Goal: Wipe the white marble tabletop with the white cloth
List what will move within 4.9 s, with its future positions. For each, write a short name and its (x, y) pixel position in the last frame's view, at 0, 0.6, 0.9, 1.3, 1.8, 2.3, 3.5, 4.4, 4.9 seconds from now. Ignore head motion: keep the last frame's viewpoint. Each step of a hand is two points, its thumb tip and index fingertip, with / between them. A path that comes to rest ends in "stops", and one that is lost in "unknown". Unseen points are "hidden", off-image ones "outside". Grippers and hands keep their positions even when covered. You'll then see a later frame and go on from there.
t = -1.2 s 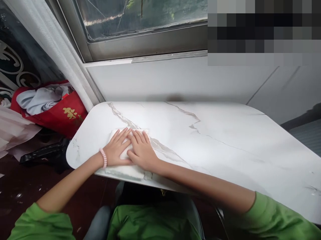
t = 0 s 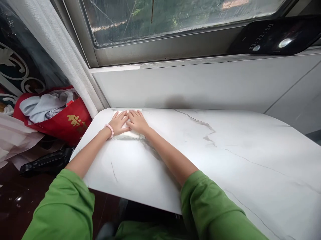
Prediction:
folded white cloth: (128, 126) (88, 171) (91, 156) (107, 130) (113, 120) (114, 132) (131, 125) (153, 165) (163, 167)
left hand: (132, 129)/(131, 117) (92, 176)/(93, 155) (94, 160)/(95, 142) (110, 132)/(110, 121) (116, 120)/(117, 112) (119, 132)/(118, 122) (136, 125)/(137, 116) (168, 173)/(162, 147) (177, 179)/(173, 146)
right hand: (128, 121)/(125, 115) (83, 169)/(83, 153) (87, 153)/(87, 141) (105, 126)/(103, 120) (114, 115)/(111, 111) (115, 126)/(112, 120) (133, 119)/(130, 114) (158, 158)/(152, 149) (167, 159)/(157, 147)

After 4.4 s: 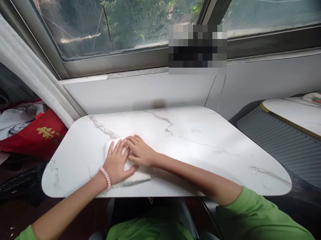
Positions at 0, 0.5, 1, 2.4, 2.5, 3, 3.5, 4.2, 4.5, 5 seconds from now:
folded white cloth: (125, 162) (134, 162) (141, 121) (175, 157) (173, 147) (169, 120) (179, 133) (245, 163) (221, 135) (202, 116)
left hand: (138, 166)/(133, 145) (146, 170)/(141, 143) (146, 121)/(142, 110) (199, 163)/(182, 138) (192, 149)/(178, 130) (177, 121)/(170, 110) (194, 135)/(181, 119) (284, 169)/(248, 141) (246, 135)/(225, 120) unknown
right hand: (129, 155)/(124, 148) (135, 154)/(128, 146) (141, 113)/(138, 112) (180, 147)/(172, 138) (177, 137)/(170, 130) (170, 115)/(164, 110) (181, 126)/(173, 120) (253, 151)/(235, 140) (227, 125)/(215, 119) (207, 108)/(199, 105)

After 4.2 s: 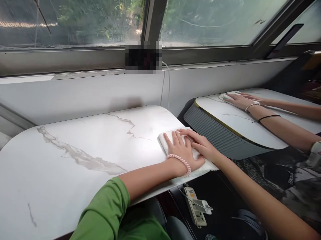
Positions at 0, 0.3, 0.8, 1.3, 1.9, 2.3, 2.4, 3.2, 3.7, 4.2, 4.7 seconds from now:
folded white cloth: (186, 154) (170, 132) (157, 116) (160, 135) (159, 160) (141, 128) (139, 122) (138, 147) (138, 174) (115, 133) (112, 127)
left hand: (206, 155)/(186, 135) (184, 131)/(172, 119) unknown
right hand: (189, 143)/(179, 136) (173, 124)/(165, 119) (160, 110)/(154, 107) (164, 128)/(157, 123) (162, 149)/(154, 142) (144, 121)/(139, 118) (141, 115)/(136, 113) (143, 139)/(135, 133) (142, 164)/(133, 154) (115, 125)/(110, 123) (114, 121)/(110, 118)

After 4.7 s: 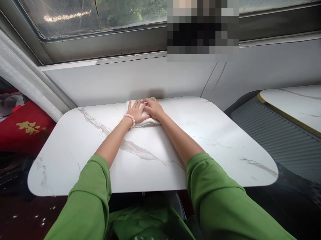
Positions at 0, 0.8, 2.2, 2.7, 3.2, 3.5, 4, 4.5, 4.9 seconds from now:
folded white cloth: (142, 113) (138, 172) (118, 139) (111, 168) (104, 125) (102, 116) (102, 116) (94, 153) (65, 181)
left hand: (149, 115)/(147, 104) (151, 180)/(143, 151) (125, 142)/(123, 126) (117, 175)/(117, 153) (107, 128)/(108, 117) (104, 116)/(105, 110) (105, 116)/(104, 110) (99, 154)/(98, 140) (68, 181)/(65, 165)
right hand: (146, 107)/(141, 104) (141, 160)/(133, 151) (121, 130)/(116, 125) (111, 165)/(106, 152) (103, 122)/(101, 115) (102, 111)/(99, 108) (102, 112)/(98, 109) (93, 149)/(89, 140) (58, 179)/(52, 167)

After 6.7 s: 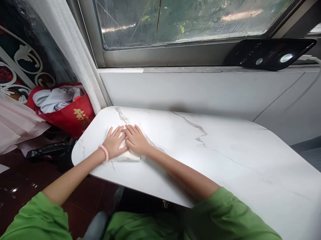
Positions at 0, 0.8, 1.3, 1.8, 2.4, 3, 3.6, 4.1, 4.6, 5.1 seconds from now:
folded white cloth: (123, 145) (128, 162) (138, 121) (142, 123) (175, 180) (172, 122) (178, 124) (224, 184) (230, 176) (211, 136)
left hand: (128, 145)/(128, 133) (137, 171)/(134, 146) (144, 124)/(140, 113) (150, 126)/(146, 113) (195, 196)/(183, 161) (180, 125)/(177, 112) (186, 127)/(182, 113) (258, 206)/(230, 163) (272, 194)/(242, 156) (231, 143)/(216, 124)
right hand: (127, 138)/(122, 131) (129, 156)/(123, 145) (138, 116)/(134, 112) (143, 118)/(139, 114) (181, 173)/(171, 159) (175, 116)/(171, 112) (180, 118)/(174, 114) (229, 177)/(217, 160) (241, 168)/(231, 156) (214, 129)/(204, 122)

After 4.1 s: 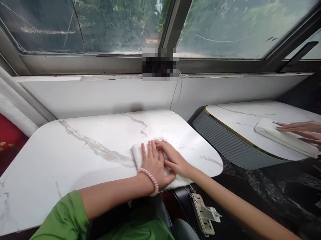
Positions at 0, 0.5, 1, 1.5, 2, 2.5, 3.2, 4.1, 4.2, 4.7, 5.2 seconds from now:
folded white cloth: (160, 166) (162, 157) (148, 131) (151, 131) (204, 159) (177, 132) (167, 123) (162, 150) (156, 140) (143, 124) (161, 171)
left hand: (177, 172)/(160, 148) (181, 160)/(166, 140) (159, 132)/(150, 121) (161, 133)/(151, 120) (228, 167)/(208, 144) (191, 133)/(179, 121) (177, 122)/(169, 113) (175, 156)/(167, 135) (166, 145)/(161, 128) (152, 124)/(145, 114) (178, 180)/(164, 152)
right hand: (159, 160)/(152, 149) (165, 149)/(159, 142) (148, 125)/(142, 121) (152, 125)/(145, 120) (208, 151)/(198, 142) (179, 126)/(172, 121) (170, 117)/(163, 113) (166, 143)/(159, 137) (160, 133)/(154, 129) (145, 117)/(140, 114) (163, 162)/(155, 150)

